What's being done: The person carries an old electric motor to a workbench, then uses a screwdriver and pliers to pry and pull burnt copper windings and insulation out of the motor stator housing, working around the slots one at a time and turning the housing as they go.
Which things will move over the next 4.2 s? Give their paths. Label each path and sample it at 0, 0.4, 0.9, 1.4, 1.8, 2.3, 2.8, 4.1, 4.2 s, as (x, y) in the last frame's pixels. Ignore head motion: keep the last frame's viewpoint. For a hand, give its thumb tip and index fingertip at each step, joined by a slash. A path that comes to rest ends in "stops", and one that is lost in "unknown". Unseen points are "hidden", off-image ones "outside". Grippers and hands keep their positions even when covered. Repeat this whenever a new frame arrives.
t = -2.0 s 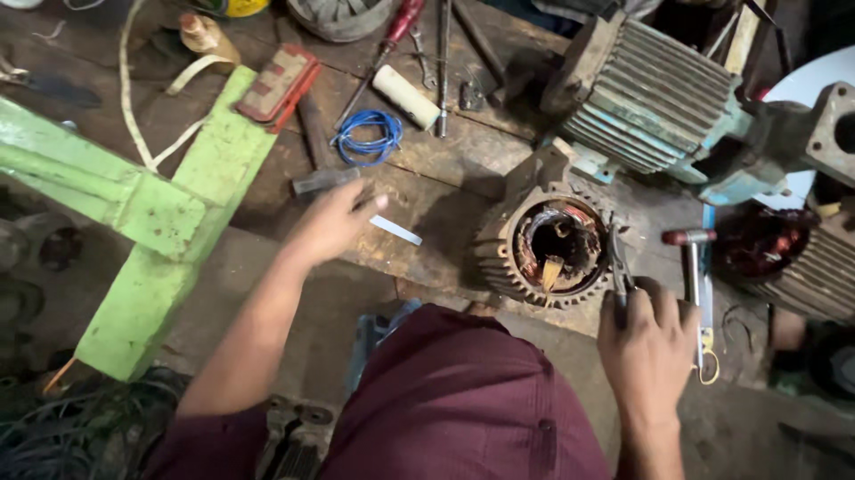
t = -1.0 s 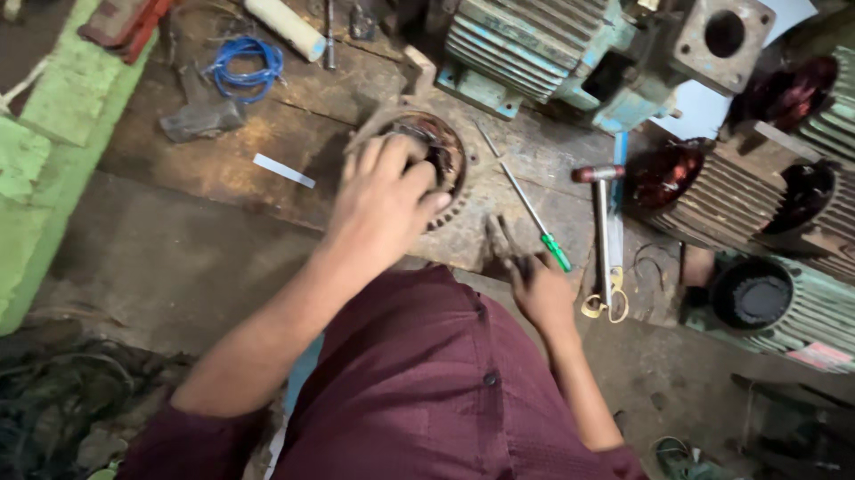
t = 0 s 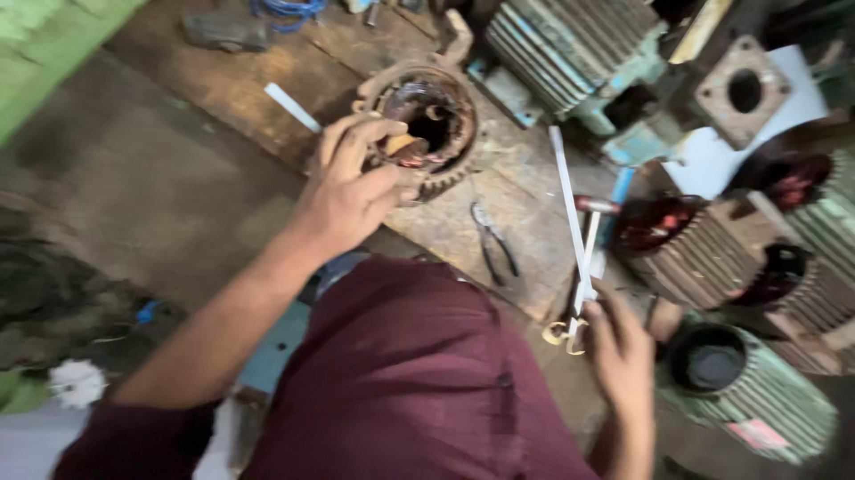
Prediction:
long green-handled screwdriver: (572, 227) (534, 270) (531, 278) (518, 233) (504, 244) (503, 210) (391, 29) (532, 208) (514, 186)
left hand: (407, 195)/(407, 178) (400, 157)/(390, 132) (424, 203)/(419, 168) (426, 194)/(428, 159) (425, 190)/(424, 165) (435, 112)/(424, 70) (440, 95)/(433, 65) (501, 118)/(458, 91) (495, 103)/(454, 78)
right hand: (589, 306)/(588, 283) (575, 354)/(569, 322) (583, 394)/(594, 343) (618, 375)/(592, 296) (564, 367)/(567, 322) (566, 363)/(549, 263) (523, 65)/(531, 82) (536, 259)/(554, 247) (512, 245)/(534, 239)

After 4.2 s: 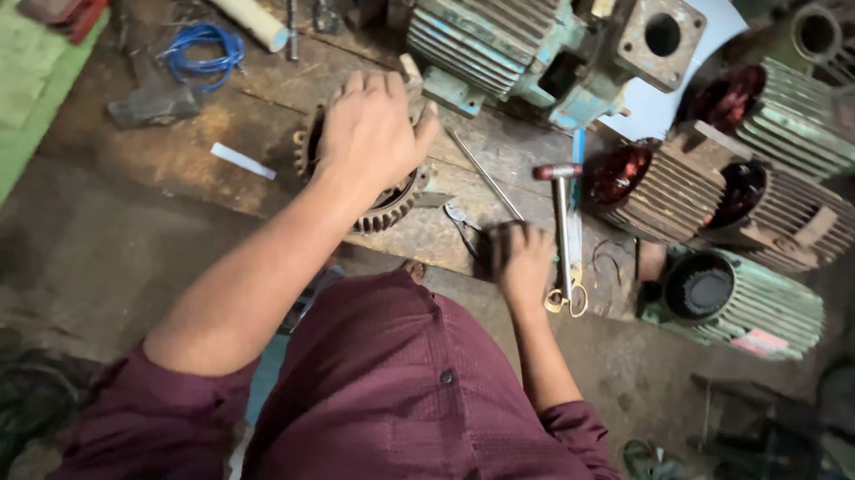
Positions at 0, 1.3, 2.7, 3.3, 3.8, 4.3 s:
dark-handled cutting pliers: (468, 229) (365, 186) (396, 222) (406, 233) (393, 120) (408, 116)
left hand: (434, 106)/(388, 92) (366, 171)/(350, 152) (363, 179)/(353, 165) (366, 199)/(336, 187) (345, 172)/(314, 175) (345, 191)/(325, 186)
right hand: (490, 229)/(509, 218) (404, 185)/(425, 177) (401, 261)/(420, 259) (414, 261)/(414, 275) (371, 178)/(418, 147) (407, 140)/(440, 167)

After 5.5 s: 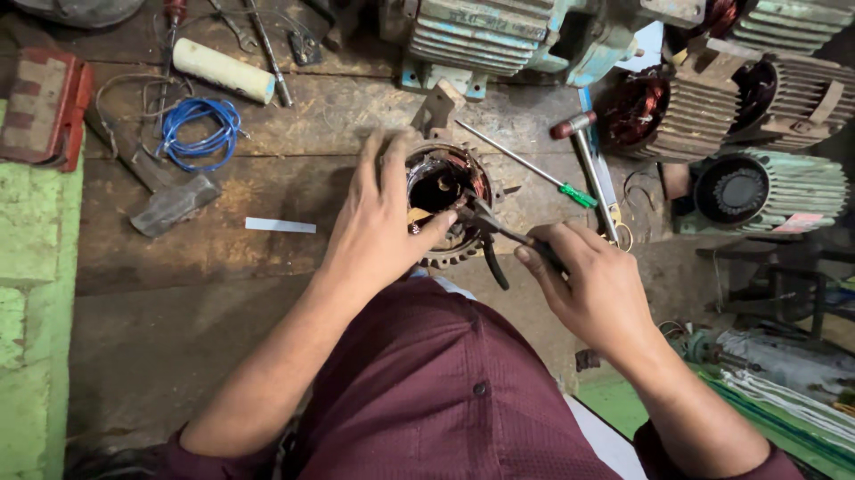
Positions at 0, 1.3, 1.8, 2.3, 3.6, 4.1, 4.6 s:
dark-handled cutting pliers: (500, 237) (470, 145) (470, 139) (489, 229) (485, 243) (493, 261) (539, 229)
left hand: (450, 216)/(406, 134) (448, 202)/(385, 143) (443, 191)/(392, 140) (438, 211)/(421, 197) (440, 230)/(414, 193) (453, 246)/(423, 201) (452, 235)/(437, 211)
right hand: (521, 256)/(538, 241) (461, 201)/(493, 166) (469, 181)/(490, 150) (518, 224)/(513, 200) (499, 271)/(500, 268) (502, 315)/(495, 313) (498, 251)/(522, 230)

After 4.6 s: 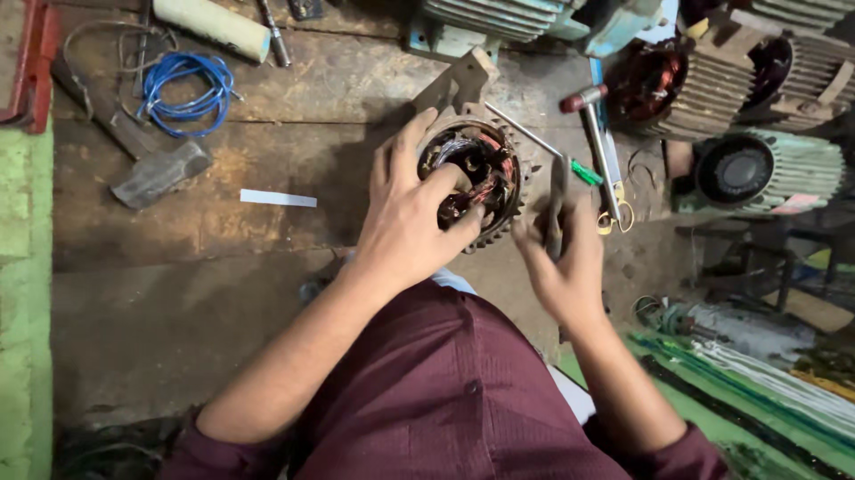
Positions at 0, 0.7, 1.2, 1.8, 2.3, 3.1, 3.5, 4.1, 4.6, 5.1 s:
rusty finned stator housing with burnt windings: (460, 171) (456, 171) (453, 175) (453, 176) (456, 173) (460, 176) (457, 177) (451, 175) (457, 175) (429, 166)
dark-handled cutting pliers: (557, 207) (482, 99) (453, 124) (442, 120) (453, 139) (575, 238) (536, 250) (528, 253) (532, 247) (542, 250)
left hand: (469, 212)/(453, 186) (466, 230)/(442, 196) (464, 232)/(441, 195) (467, 236)/(440, 195) (470, 240)/(442, 197) (479, 199)/(460, 148) (488, 196)/(479, 97) (466, 166)/(456, 117) (476, 149)/(467, 105) (443, 178)/(423, 167)
right hand: (514, 229)/(539, 207) (467, 181)/(526, 114) (455, 175)/(509, 123) (451, 170)/(507, 114) (471, 176)/(519, 120) (563, 261)/(562, 258) (542, 269)/(533, 270) (531, 271)/(537, 279) (540, 266)/(544, 269) (548, 269)/(561, 272)

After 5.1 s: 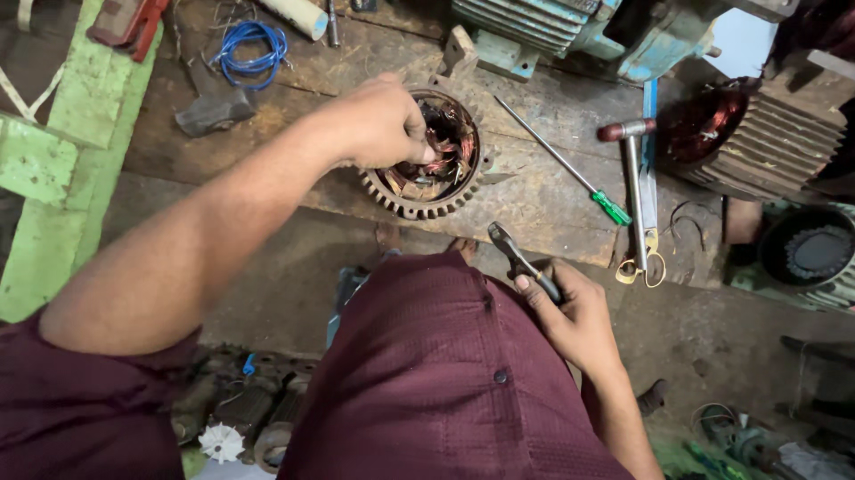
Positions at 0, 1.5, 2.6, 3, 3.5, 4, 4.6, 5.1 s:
dark-handled cutting pliers: (520, 261) (472, 201) (474, 211) (480, 206) (521, 252) (521, 264) (520, 257) (533, 254)
left hand: (430, 163)/(417, 150) (423, 172)/(400, 142) (433, 224)/(424, 179) (427, 221)/(424, 182) (441, 240)/(429, 197) stops
right hand: (519, 282)/(537, 291) (514, 219)/(526, 199) (490, 224)/(504, 199) (510, 197)/(532, 198) (504, 289)/(531, 302) (506, 298)/(516, 310) (487, 285)/(519, 319) (525, 268)/(543, 236)

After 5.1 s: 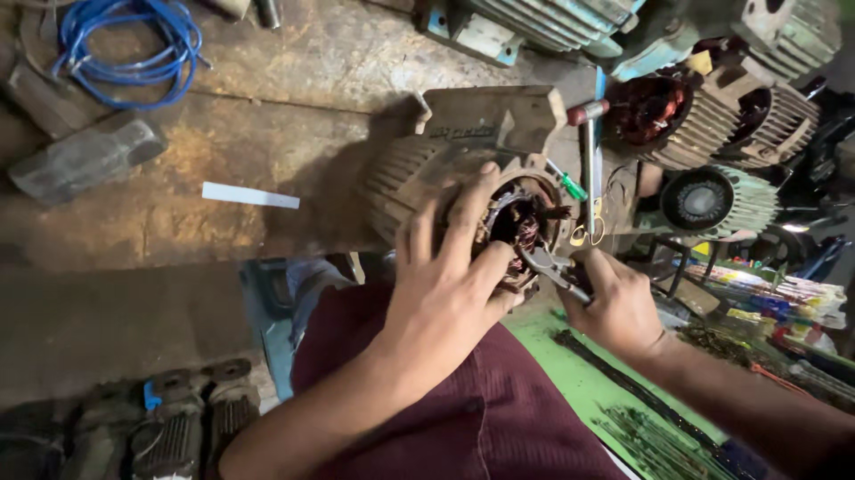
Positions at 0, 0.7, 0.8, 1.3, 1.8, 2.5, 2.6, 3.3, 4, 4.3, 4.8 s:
rusty finned stator housing with burnt windings: (478, 200) (481, 191) (478, 191) (482, 191) (484, 197) (495, 211) (491, 210) (446, 195) (492, 191) (483, 179) (492, 171)
dark-handled cutting pliers: (558, 273) (546, 261) (541, 259) (543, 269) (541, 277) (528, 304) (529, 309) (532, 212) stops
long green-handled screwdriver: (558, 175) (558, 175) (558, 175) (558, 175) (558, 175) (558, 175) (558, 175) (558, 175) (559, 165) (612, 193) (664, 281)
left hand: (511, 301)/(495, 259) (505, 293)/(488, 252) (507, 288)/(486, 255) (511, 296)/(495, 249) (504, 295)/(486, 253) (464, 293)/(474, 191) (440, 279)/(470, 181) (405, 270)/(436, 210) (516, 244)/(486, 214) (556, 180)/(502, 150) (491, 174)/(465, 91)
right hand: (552, 287)/(567, 256) (557, 277)/(590, 255) (560, 277)/(585, 260) (551, 284)/(567, 275) (532, 306)/(530, 323) (507, 305)/(516, 284) (507, 307)/(517, 289) (517, 224)/(536, 189) (558, 177)/(564, 160) (608, 223)/(606, 201) (648, 301)/(659, 280)

